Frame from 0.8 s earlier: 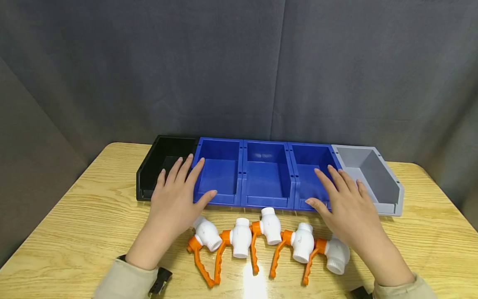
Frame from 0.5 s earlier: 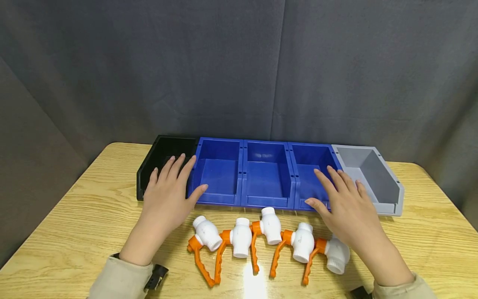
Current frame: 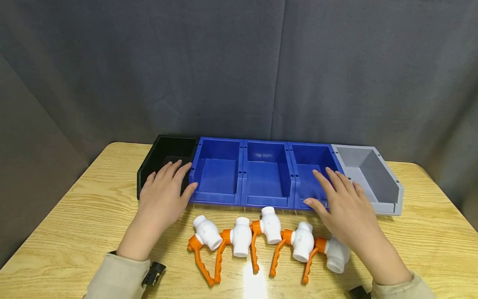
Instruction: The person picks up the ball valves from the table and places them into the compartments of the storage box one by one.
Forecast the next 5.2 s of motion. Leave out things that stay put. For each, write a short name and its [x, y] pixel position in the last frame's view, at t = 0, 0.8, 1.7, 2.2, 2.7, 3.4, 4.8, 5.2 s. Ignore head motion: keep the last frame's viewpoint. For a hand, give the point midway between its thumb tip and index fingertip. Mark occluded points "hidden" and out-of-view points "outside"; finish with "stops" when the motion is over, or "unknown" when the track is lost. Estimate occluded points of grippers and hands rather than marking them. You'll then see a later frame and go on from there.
white ball valve with orange handle: [332, 252] [332, 252] [332, 252] [332, 252] [332, 252] [329, 250] [337, 238] [351, 223]
left hand: [196, 173] [186, 180] [187, 190] stops
right hand: [305, 183] [306, 185] [308, 189] [316, 198] [317, 217] [313, 244] [328, 236] [336, 220]

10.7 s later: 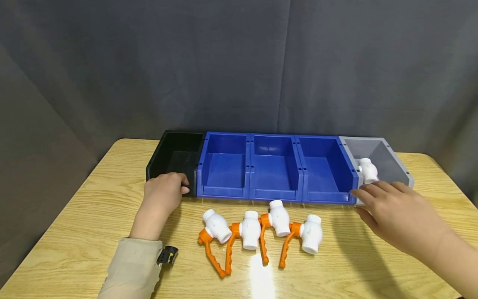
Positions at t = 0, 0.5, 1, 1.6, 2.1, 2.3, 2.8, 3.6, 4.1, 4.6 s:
white ball valve with orange handle: [307, 233] [307, 233] [307, 233] [307, 233] [305, 234] [305, 234] [305, 235] [310, 239] [319, 240] [325, 230]
right hand: [348, 198] [325, 211] [305, 219] [294, 229] [294, 233] [294, 233] [294, 233] [299, 235] [307, 232] [309, 224]

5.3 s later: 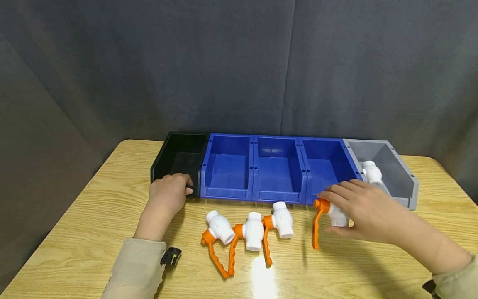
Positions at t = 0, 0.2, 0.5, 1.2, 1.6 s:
white ball valve with orange handle: [334, 213] [335, 206] [337, 197] [338, 175] [334, 164]
right hand: [318, 207] [319, 201] [320, 194] [325, 174] [323, 165]

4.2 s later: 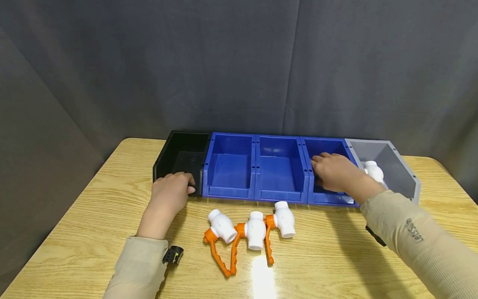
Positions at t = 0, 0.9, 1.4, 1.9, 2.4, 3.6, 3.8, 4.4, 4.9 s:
right hand: [310, 173] [319, 175] [329, 177] [326, 181] [319, 188] [292, 213] [286, 216] [277, 221] [275, 219]

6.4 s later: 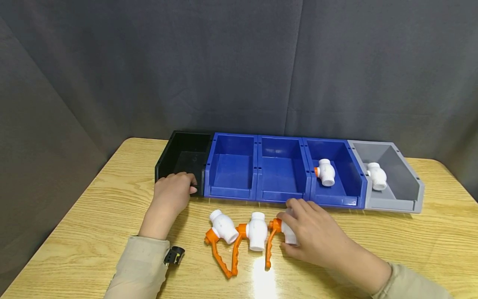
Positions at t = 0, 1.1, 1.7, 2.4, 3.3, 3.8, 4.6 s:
white ball valve with orange handle: [285, 230] [288, 216] [289, 202] [288, 181] [285, 163] [282, 164] [277, 172]
right hand: [279, 225] [282, 212] [283, 198] [282, 180] [281, 164] [279, 167] [276, 171]

